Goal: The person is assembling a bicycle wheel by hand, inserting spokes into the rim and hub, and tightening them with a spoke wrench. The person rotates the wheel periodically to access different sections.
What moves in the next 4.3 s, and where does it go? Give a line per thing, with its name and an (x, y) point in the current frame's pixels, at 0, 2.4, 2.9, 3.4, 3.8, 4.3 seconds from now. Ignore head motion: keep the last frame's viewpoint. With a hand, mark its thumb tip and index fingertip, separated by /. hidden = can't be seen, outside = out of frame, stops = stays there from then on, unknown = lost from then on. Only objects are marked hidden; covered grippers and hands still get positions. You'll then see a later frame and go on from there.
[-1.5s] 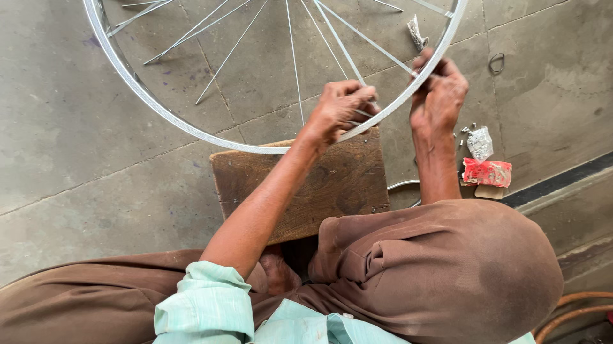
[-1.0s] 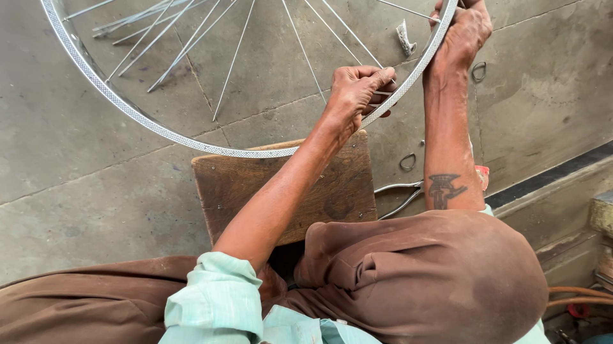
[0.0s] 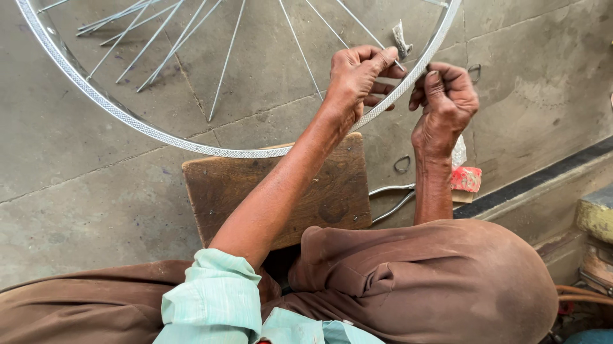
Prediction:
silver spoked bicycle wheel: (239, 38) outside outside outside outside outside
left hand: (392, 49)/(394, 62) outside outside outside outside outside

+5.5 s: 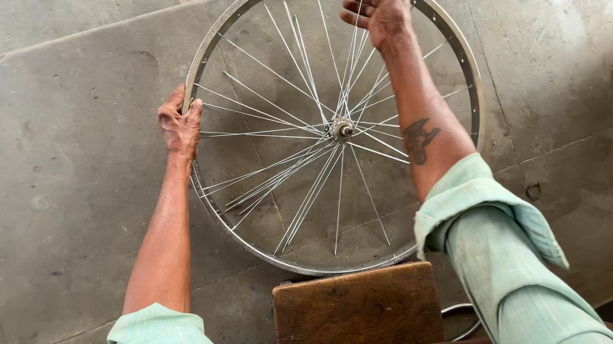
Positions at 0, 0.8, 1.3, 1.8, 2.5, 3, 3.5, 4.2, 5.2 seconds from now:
silver spoked bicycle wheel: (339, 129) (332, 133) (335, 128) (328, 138) (324, 157) (319, 163) (322, 161) (314, 174) (319, 185)
left hand: (198, 102)/(184, 85) (195, 101)/(186, 83) (197, 93)/(190, 92) (284, 100)/(268, 109) (433, 163)/(435, 174) (441, 165)/(440, 168) (449, 156)/(449, 163) (445, 167)/(444, 171) (442, 165)/(444, 171)
right hand: outside (398, 36)/(393, 39) unknown

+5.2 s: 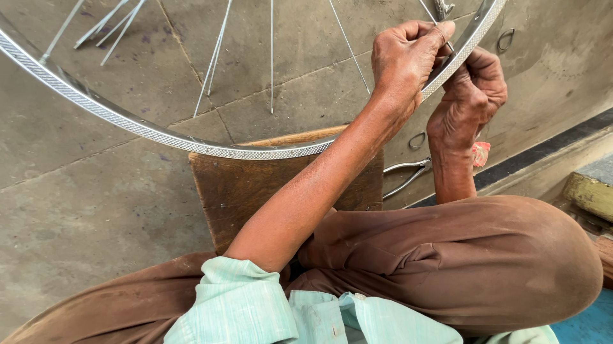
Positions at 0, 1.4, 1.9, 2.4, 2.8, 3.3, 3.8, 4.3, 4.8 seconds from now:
silver spoked bicycle wheel: (244, 38) outside (246, 3) outside outside outside outside outside outside
left hand: (449, 25)/(447, 37) (455, 29)/(449, 41) (449, 35)/(444, 44) (459, 43)/(436, 26) (452, 61)/(439, 53) (478, 62)/(458, 61) (463, 66)/(442, 70) (450, 57)/(433, 61) (468, 51)/(445, 67)
right hand: (457, 58)/(461, 53) (473, 69)/(473, 65) (469, 69)/(474, 67) (476, 75)/(490, 72) (455, 84)/(465, 78) (450, 69)/(457, 60) (438, 70)/(443, 64) (446, 71)/(452, 65) (456, 71)/(465, 66)

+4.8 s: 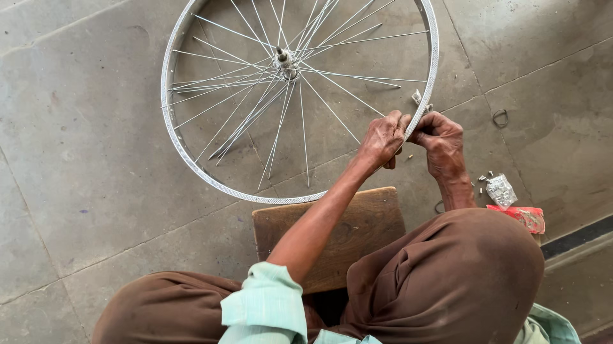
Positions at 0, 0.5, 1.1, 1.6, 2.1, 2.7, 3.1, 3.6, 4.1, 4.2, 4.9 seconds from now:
silver spoked bicycle wheel: (292, 67) (290, 65) (288, 60) (289, 53) (295, 50) (291, 54) (293, 64) (288, 67) (297, 72) (297, 76) (295, 84)
left hand: (404, 119)/(399, 132) (403, 120)/(403, 124) (399, 116)/(401, 121) (317, 63)/(314, 63) (148, 42)/(171, 76) (148, 61)/(164, 87) (147, 72)/(164, 94) (264, 74)/(264, 84) (272, 100)/(271, 93) (281, 102)/(275, 102) (333, 119)/(329, 100)
right hand: (410, 133)/(413, 129) (421, 125)/(419, 118) (417, 106)/(424, 87) (410, 119)/(418, 93) (427, 40)/(425, 34) (426, 43)/(421, 48) (423, 57)/(420, 56) (328, 106)/(321, 101) (314, 129)/(307, 130) (338, 143)/(337, 148) (336, 151)/(338, 146)

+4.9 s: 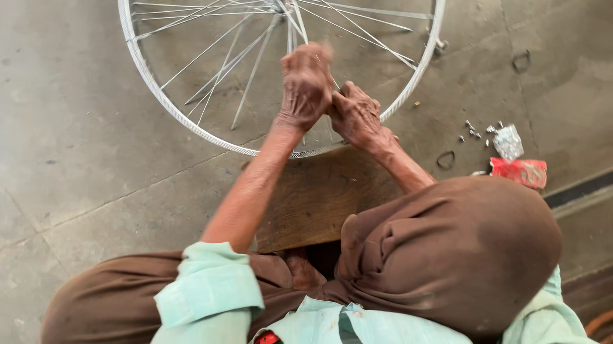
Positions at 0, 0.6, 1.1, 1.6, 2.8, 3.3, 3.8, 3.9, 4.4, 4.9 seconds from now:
silver spoked bicycle wheel: (283, 24) (280, 18) (274, 50) (266, 77) (262, 79) (260, 75) (260, 72) (260, 73) (266, 22) (269, 10)
left hand: (327, 71)/(323, 46) (364, 96)/(357, 90) (366, 87)/(363, 89) (373, 86)/(377, 90) (378, 78)/(382, 84) (377, 80)/(380, 86) (377, 79)/(380, 84) (377, 79)/(380, 84) (380, 81)/(369, 82) (387, 83)/(379, 85)
right hand: (331, 109)/(333, 103) (373, 75)/(365, 70) (468, 119)/(470, 114) (435, 106)/(436, 102) (395, 95)/(397, 92) (395, 96)/(398, 92) (395, 96)/(397, 95) (394, 95)/(398, 95) (396, 94)/(399, 91) (396, 99)/(394, 95)

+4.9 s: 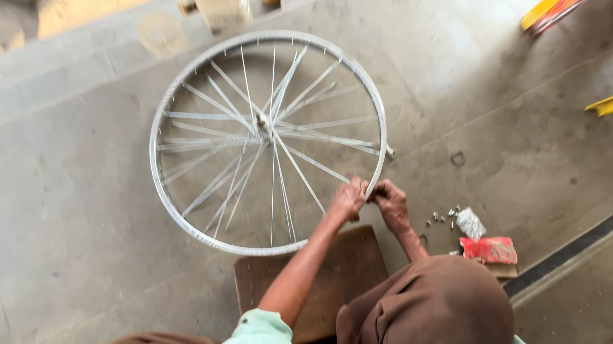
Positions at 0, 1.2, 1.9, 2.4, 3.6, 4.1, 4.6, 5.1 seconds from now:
silver spoked bicycle wheel: (266, 134) (276, 136) (272, 128) (267, 144) (258, 178) (260, 180) (259, 178) (265, 147)
left hand: (366, 182)/(359, 184) (366, 181)/(365, 185) (367, 182)/(365, 184) (328, 172)/(315, 171) (350, 172)/(352, 173) (350, 171)/(351, 172) (351, 172)/(353, 175) (363, 181)/(359, 178)
right hand: (375, 195)/(373, 192) (379, 193)/(379, 186) (463, 203)/(463, 196) (380, 189)/(375, 190) (373, 181)/(374, 177) (359, 184)/(360, 183) (363, 183)/(366, 181) (370, 184)/(373, 183)

